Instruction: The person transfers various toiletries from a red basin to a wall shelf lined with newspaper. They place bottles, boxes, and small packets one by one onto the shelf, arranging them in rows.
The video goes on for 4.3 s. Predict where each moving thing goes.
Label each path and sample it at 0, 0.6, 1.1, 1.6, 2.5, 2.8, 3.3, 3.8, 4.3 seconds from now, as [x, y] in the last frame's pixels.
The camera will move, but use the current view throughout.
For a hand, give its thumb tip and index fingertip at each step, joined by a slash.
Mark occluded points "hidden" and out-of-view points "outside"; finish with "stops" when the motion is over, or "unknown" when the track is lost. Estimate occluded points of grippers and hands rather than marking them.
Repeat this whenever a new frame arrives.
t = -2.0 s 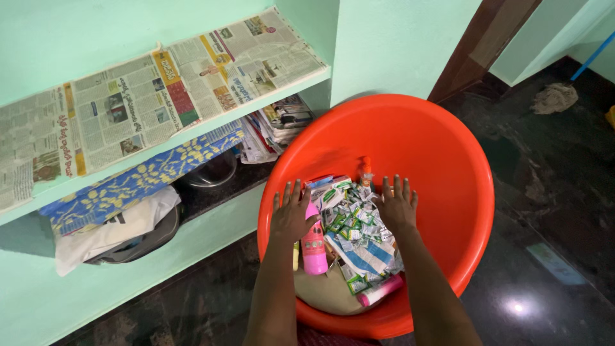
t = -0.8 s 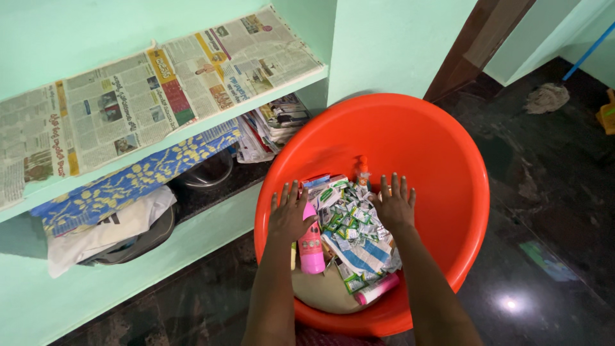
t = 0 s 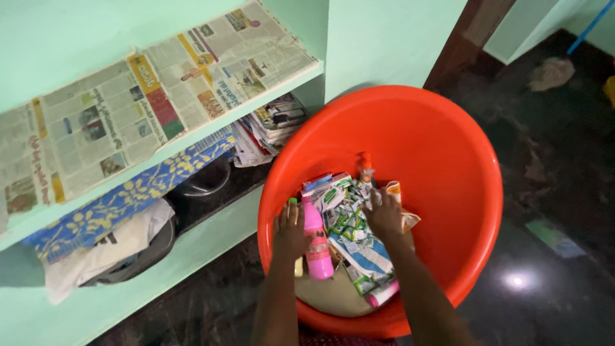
yellow floor cleaner bottle with green cap: [296, 242] [298, 235] [288, 217] [212, 147] [50, 66] [47, 57] [65, 88] stops
large pink cleaner bottle: [316, 240] [316, 240] [316, 240] [316, 240] [316, 240] [316, 240] [316, 240] [299, 244] [300, 243]
left hand: [313, 236]/[301, 205] [311, 241]/[285, 218] [297, 235]/[278, 199] [221, 184]/[177, 135] [75, 111]/[52, 99] [75, 106]/[45, 92] [141, 116]/[130, 102] [308, 237]/[294, 224] [307, 238]/[292, 228]
right hand: [362, 207]/[374, 189] [306, 239]/[307, 238] [285, 225]/[297, 210] [200, 169]/[224, 132] [13, 80]/[36, 43] [12, 73]/[41, 36] [192, 117]/[206, 88] [314, 240]/[322, 226] [294, 256]/[315, 232]

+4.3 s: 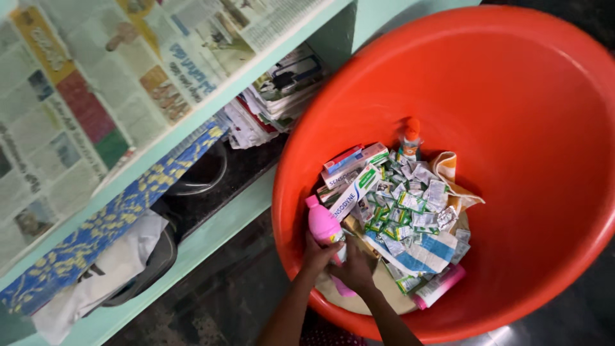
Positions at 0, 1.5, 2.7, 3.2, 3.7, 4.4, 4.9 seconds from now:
large pink cleaner bottle: [331, 243] outside hidden hidden hidden hidden outside
hand wash bottle with orange pump: [409, 144] [409, 144] [409, 144] [409, 144] [409, 144] [390, 163] [119, 194]
left hand: [340, 243]/[318, 226] outside [302, 229]/[295, 202] [350, 228]/[345, 204] [330, 212]/[326, 190] [368, 176]/[368, 149] [231, 180]/[207, 147]
right hand: [328, 268]/[348, 234] outside [327, 226]/[331, 216] [395, 249]/[401, 240] [342, 194]/[349, 186] [391, 164]/[401, 151] [210, 187]/[216, 134]

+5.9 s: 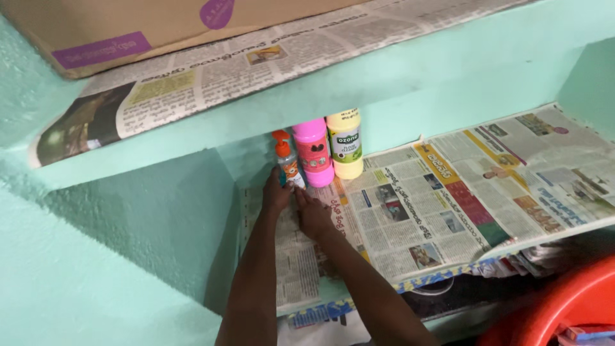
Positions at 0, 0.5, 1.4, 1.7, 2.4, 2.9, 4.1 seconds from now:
hand wash bottle with orange pump: [289, 167] [288, 147] stops
slim pink and white talcum powder bottle: outside outside outside outside outside [368, 218] [259, 150]
left hand: [291, 182]/[276, 166] [286, 187]/[268, 169] outside outside outside [381, 231]/[359, 208] [333, 210]/[329, 198]
right hand: [299, 216]/[297, 189] [308, 213]/[301, 193] outside outside outside [380, 237]/[383, 216] [354, 241]/[347, 224]

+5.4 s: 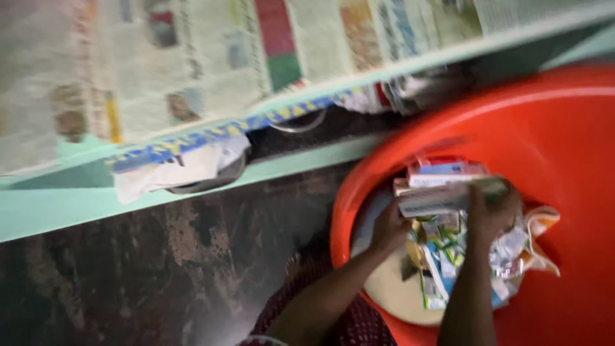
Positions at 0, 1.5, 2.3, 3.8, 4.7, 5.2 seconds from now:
Sensodyne toothpaste box: [450, 198] outside outside hidden hidden outside
Sensodyne toothpaste box: [448, 179] [448, 179] [448, 179] [449, 179] [416, 119] outside
left hand: [411, 220]/[403, 196] outside outside [420, 197]/[407, 175] [339, 136]/[316, 121] outside
right hand: [472, 185]/[500, 180] outside outside [473, 168]/[488, 162] [491, 122]/[521, 79] outside

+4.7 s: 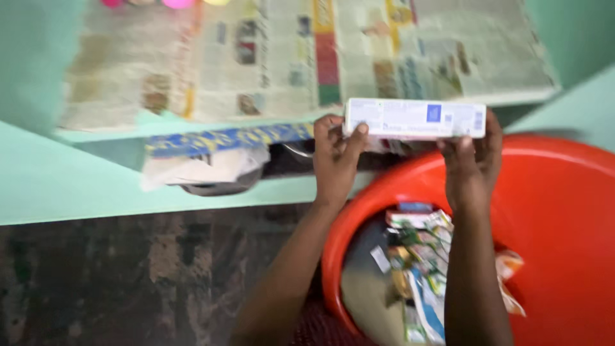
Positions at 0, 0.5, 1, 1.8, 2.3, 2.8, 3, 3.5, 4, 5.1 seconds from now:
Sensodyne toothpaste box: [415, 118] outside outside hidden hidden hidden hidden hidden outside outside
Sensodyne toothpaste box: [415, 220] [415, 220] [415, 220] [415, 220] [415, 220] [429, 221] [416, 220] [414, 197] [337, 75] outside
left hand: [361, 130]/[343, 122] [272, 23]/outside [267, 21]/outside [389, 186]/[393, 178] [383, 228]/[378, 209] [407, 241]/[400, 228] [399, 233]/[386, 222] [367, 225]/[362, 201] [333, 138]/[341, 138] [260, 4]/outside
right hand: [464, 134]/[483, 110] outside [335, 1]/outside [456, 162]/[450, 178] [432, 235]/[431, 231] [433, 228]/[431, 224] [430, 222]/[434, 216] [447, 187]/[449, 171] [337, 145]/[366, 97] outside

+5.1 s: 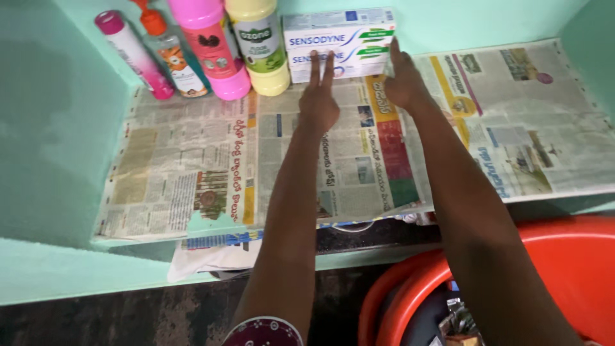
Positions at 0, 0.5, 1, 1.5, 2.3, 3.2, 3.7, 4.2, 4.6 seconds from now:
Sensodyne toothpaste box: [339, 32] hidden hidden hidden hidden [322, 59] stops
small red and blue Colgate box: [505, 299] [505, 299] [505, 299] [479, 291] [453, 294] [487, 308] [406, 155] [319, 28] [327, 40]
left hand: [324, 102]/[327, 51] [437, 197]/[449, 186] [454, 313]/[459, 306] [449, 285]/[447, 277] [427, 296]/[427, 289] [457, 317]/[459, 296] [364, 176]/[382, 151] [302, 89]/[309, 54] [303, 91]/[320, 58]
right hand: [389, 78]/[399, 37] [494, 249]/[487, 239] [467, 337]/[464, 329] [469, 317]/[466, 310] [455, 311]/[455, 299] [498, 303]/[494, 278] [426, 148]/[426, 153] [348, 26]/[351, 30] [380, 58]/[392, 47]

